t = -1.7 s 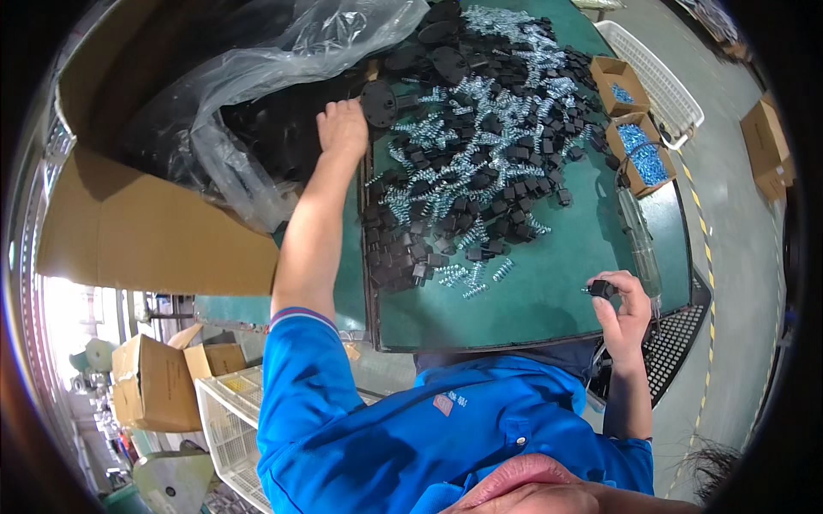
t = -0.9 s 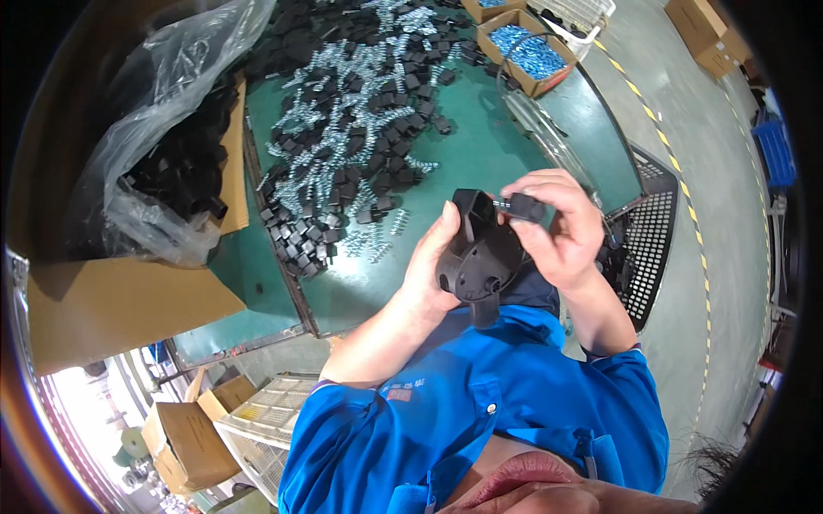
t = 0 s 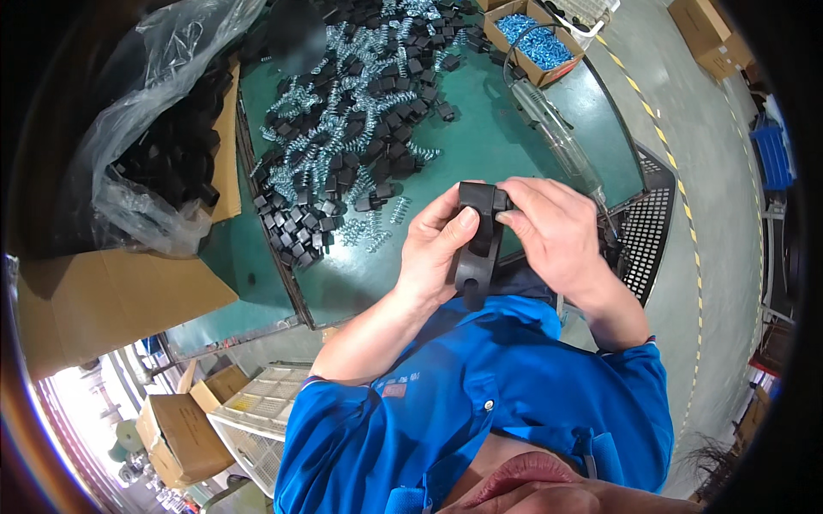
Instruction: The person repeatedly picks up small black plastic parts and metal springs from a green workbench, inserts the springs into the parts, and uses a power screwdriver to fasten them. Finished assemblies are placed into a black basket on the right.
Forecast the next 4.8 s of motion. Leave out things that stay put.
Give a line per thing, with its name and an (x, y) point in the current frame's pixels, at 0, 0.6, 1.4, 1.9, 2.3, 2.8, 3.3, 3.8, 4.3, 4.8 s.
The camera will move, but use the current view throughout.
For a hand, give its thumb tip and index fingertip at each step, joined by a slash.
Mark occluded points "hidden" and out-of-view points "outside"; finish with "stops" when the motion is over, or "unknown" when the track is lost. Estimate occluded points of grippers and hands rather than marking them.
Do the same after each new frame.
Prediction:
green electric screwdriver: (556, 135) (556, 135) (613, 112) (634, 147) (630, 149) (624, 160) (530, 83) (558, 132) stops
round black plastic housing: (477, 244) (464, 219) (463, 218) (461, 219) (460, 220) (460, 219) (489, 222) (555, 269) hidden hidden
small black plastic cap: (500, 200) (508, 205) (507, 208) (510, 209) (511, 209) (511, 209) (515, 203) (588, 226) hidden hidden
small blue screw: hidden (614, 232) (560, 215) (509, 202) (509, 199) (511, 200) (513, 200) hidden hidden hidden
left hand: (471, 216)/(482, 188) (503, 228)/(500, 195) (499, 226)/(502, 195) (500, 229)/(503, 200) (501, 228)/(504, 199) (503, 227)/(504, 202) (515, 227)/(515, 197) (579, 212)/(597, 232) (576, 312)/(579, 301) (402, 217)/(394, 205)
right hand: (502, 219)/(505, 191) (520, 215)/(529, 209) (575, 152)/(583, 109) (567, 175)/(595, 122) (547, 180)/(568, 128) (527, 190)/(538, 127) (541, 129)/(560, 77) (618, 117)/(629, 95) (547, 55)/(547, 52) (546, 37)/(551, 31)

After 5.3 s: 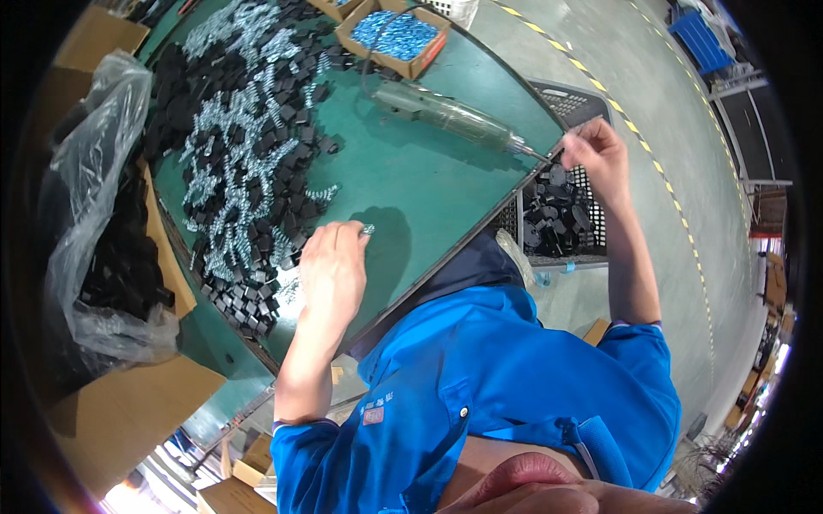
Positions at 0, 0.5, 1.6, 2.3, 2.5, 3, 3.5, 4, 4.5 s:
green electric screwdriver: (447, 117) (426, 112) (445, 120) stops
small black plastic cap: hidden hidden hidden hidden (358, 180) (391, 220) (394, 219) (319, 262) (343, 242)
metal coil spring: (366, 230) (498, 100) (472, 198) (331, 238) (325, 234) (372, 222) (382, 227) (314, 268) (334, 255)
small blue screw: hidden (550, 159) hidden hidden hidden (540, 188) stops
left hand: (363, 242)/(360, 227) (491, 108)/(491, 99) (464, 201)/(469, 188) (332, 248)/(325, 229) (317, 246)/(310, 234) (355, 230)/(352, 225) (370, 228)/(372, 220) (302, 262)/(313, 243) (134, 254)/(111, 270)
right hand: (564, 137)/(571, 141) (546, 176)/(544, 163) (467, 194)/(477, 190) (338, 144)/(340, 120) (358, 187)/(347, 174) (402, 226)/(376, 210) (414, 250)/(381, 182) (331, 272)/(306, 256) (350, 249)/(331, 240)

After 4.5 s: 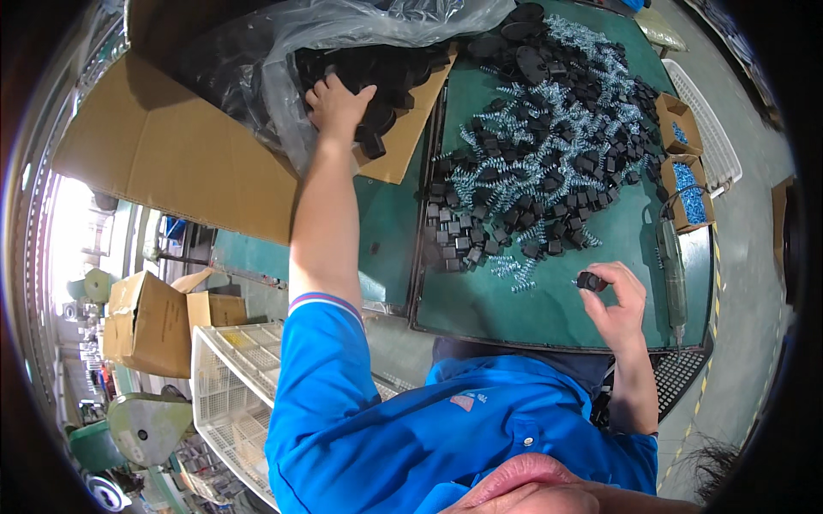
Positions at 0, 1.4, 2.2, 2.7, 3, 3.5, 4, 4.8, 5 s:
green electric screwdriver: (673, 272) (673, 272) (673, 272) (673, 272) (673, 272) (673, 272) (693, 251) (730, 315) (728, 313)
round black plastic housing: hidden (461, 78) (607, 327) (595, 324) (591, 316) (587, 299) stops
small black plastic cap: (590, 281) (628, 299) (646, 297) (630, 293) (623, 302) (620, 311) stops
metal coil spring: (575, 281) (615, 296) hidden hidden hidden hidden hidden hidden hidden
small blue screw: (685, 358) (685, 358) (685, 358) (685, 358) hidden hidden hidden (649, 304) (648, 303)
left hand: (372, 89)/(336, 74) (477, 105)/(474, 74) (618, 292)/(626, 271) (613, 294)/(619, 273) (615, 311)/(620, 286) (606, 321)/(622, 297) stops
right hand: (584, 288)/(591, 273) (620, 306)/(634, 290) (636, 304)/(654, 290) (625, 308)/(638, 290) (614, 311)/(629, 296) (632, 319)/(642, 317) (673, 287)/(692, 263) (693, 312)/(732, 271) (685, 306)/(720, 273)

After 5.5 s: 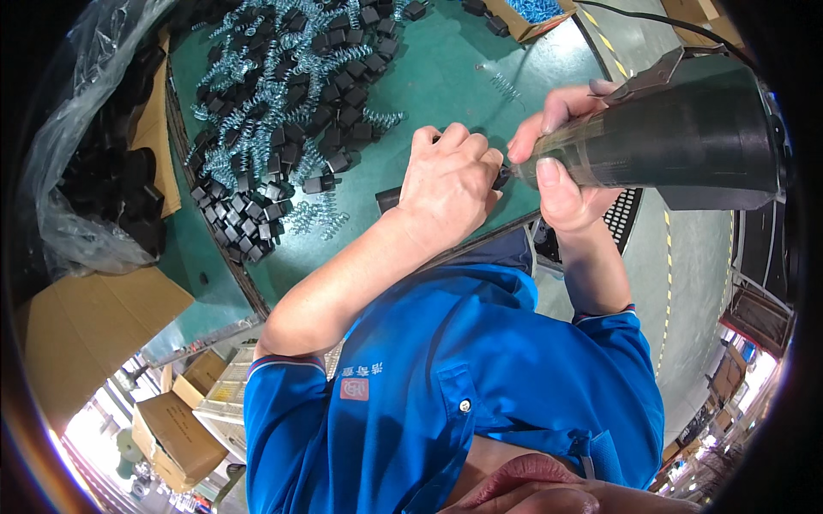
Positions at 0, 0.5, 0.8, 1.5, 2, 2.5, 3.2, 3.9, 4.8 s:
green electric screwdriver: (649, 141) (701, 103) (520, 74) (541, 97) (541, 97) (541, 97) (541, 97) (537, 104) (536, 88)
round black plastic housing: (437, 188) (436, 182) (485, 237) (614, 276) hidden hidden hidden hidden hidden
small black plastic cap: (500, 177) (492, 170) (525, 183) hidden hidden hidden hidden hidden hidden
metal coil spring: (505, 87) (505, 87) (505, 87) (505, 87) hidden hidden (512, 78) (569, 103) (584, 104)
left hand: (491, 195)/(490, 169) (485, 194)/(488, 161) (481, 154)/(519, 174) (577, 208)/(577, 202) (495, 106)/(502, 94) (476, 112)/(480, 101) (515, 80)/(530, 70) (576, 113)/(581, 101) (589, 117)/(588, 100)
right hand: (530, 167)/(587, 72) (619, 113)/(629, 45) (534, 123)/(550, 71) (634, 243)/(612, 218) (551, 14)/(545, 5) outside (584, 218)/(584, 213) (579, 195)/(591, 198) (594, 189)/(596, 188)

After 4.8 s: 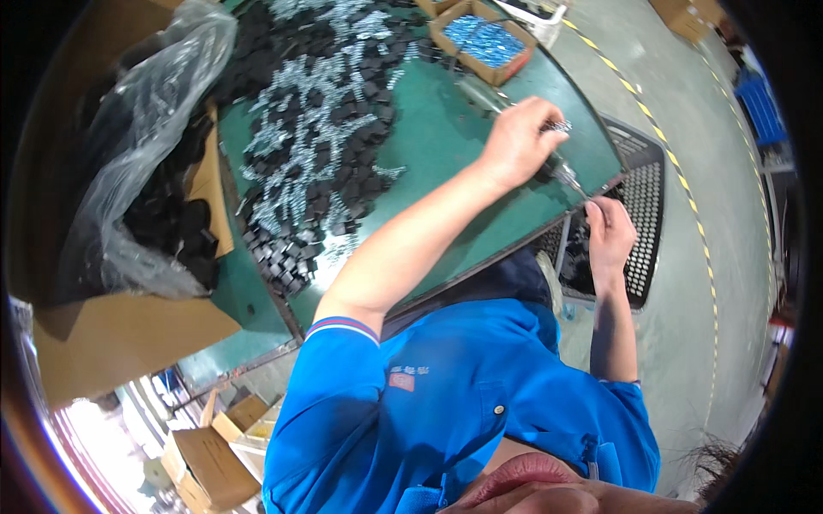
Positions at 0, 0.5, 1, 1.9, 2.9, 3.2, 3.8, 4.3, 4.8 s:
round black plastic housing: hidden hidden hidden hidden (189, 244) (247, 244) (469, 250) (453, 251) (428, 258)
small black plastic cap: hidden (469, 200) (449, 201) (454, 227) (403, 206) (425, 189) (479, 193) (463, 198) (454, 217)
metal coil spring: (557, 127) (448, 182) (411, 214) hidden (393, 217) (410, 198) hidden hidden hidden
left hand: (562, 138)/(557, 122) (455, 190)/(454, 184) (408, 223)/(410, 200) (431, 229)/(442, 221) (209, 246)/(194, 237) (247, 237)/(224, 209) (436, 204)/(453, 177) (431, 218)/(443, 185) (429, 236)/(424, 197)
right hand: (591, 206)/(594, 205) (500, 214)/(501, 175) (452, 214)/(430, 184) (476, 236)/(454, 184) (400, 223)/(392, 194) (420, 206)/(418, 180) (470, 208)/(476, 176) (462, 212)/(459, 172) (462, 228)/(454, 203)

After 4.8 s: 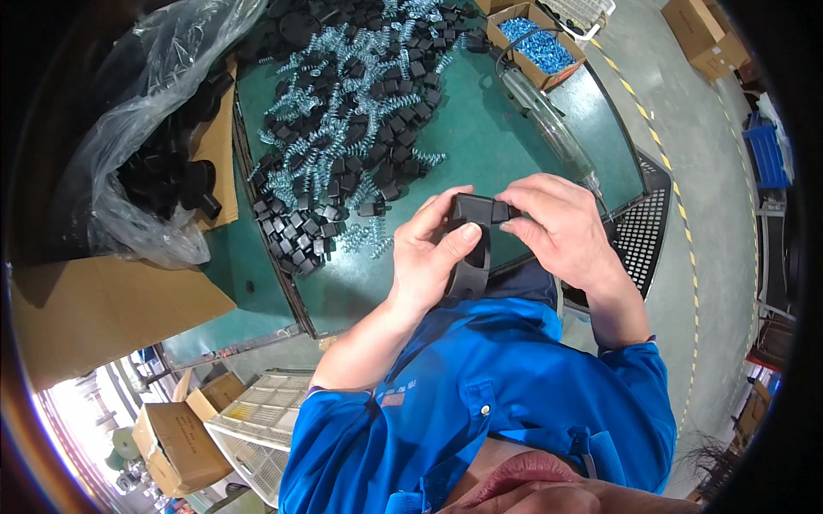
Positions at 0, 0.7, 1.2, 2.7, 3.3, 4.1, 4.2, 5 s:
green electric screwdriver: (549, 126) (549, 126) (549, 126) (622, 151) (606, 147) (525, 80) (505, 89) (535, 130)
round black plastic housing: (468, 251) (478, 227) (449, 227) (450, 224) (448, 227) (467, 230) (475, 259) (622, 293)
small black plastic cap: (503, 212) (514, 198) hidden (501, 211) (502, 213) (498, 203) (512, 208) hidden
small blue screw: (612, 219) (612, 219) (612, 219) (500, 205) (497, 203) (494, 200) (505, 203) hidden
left hand: (475, 228)/(469, 187) (496, 212)/(494, 179) (478, 230)/(486, 197) (492, 232)/(497, 200) (496, 228)/(495, 206) (502, 228)/(495, 200) (504, 220)/(503, 204) (570, 272)/(572, 255)
right hand: (508, 225)/(506, 198) (511, 212)/(520, 195) (483, 154)/(475, 132) (561, 183)/(577, 129) (501, 205)/(519, 146) (526, 140)/(540, 82) (526, 147)/(539, 94) (633, 268)/(613, 246)

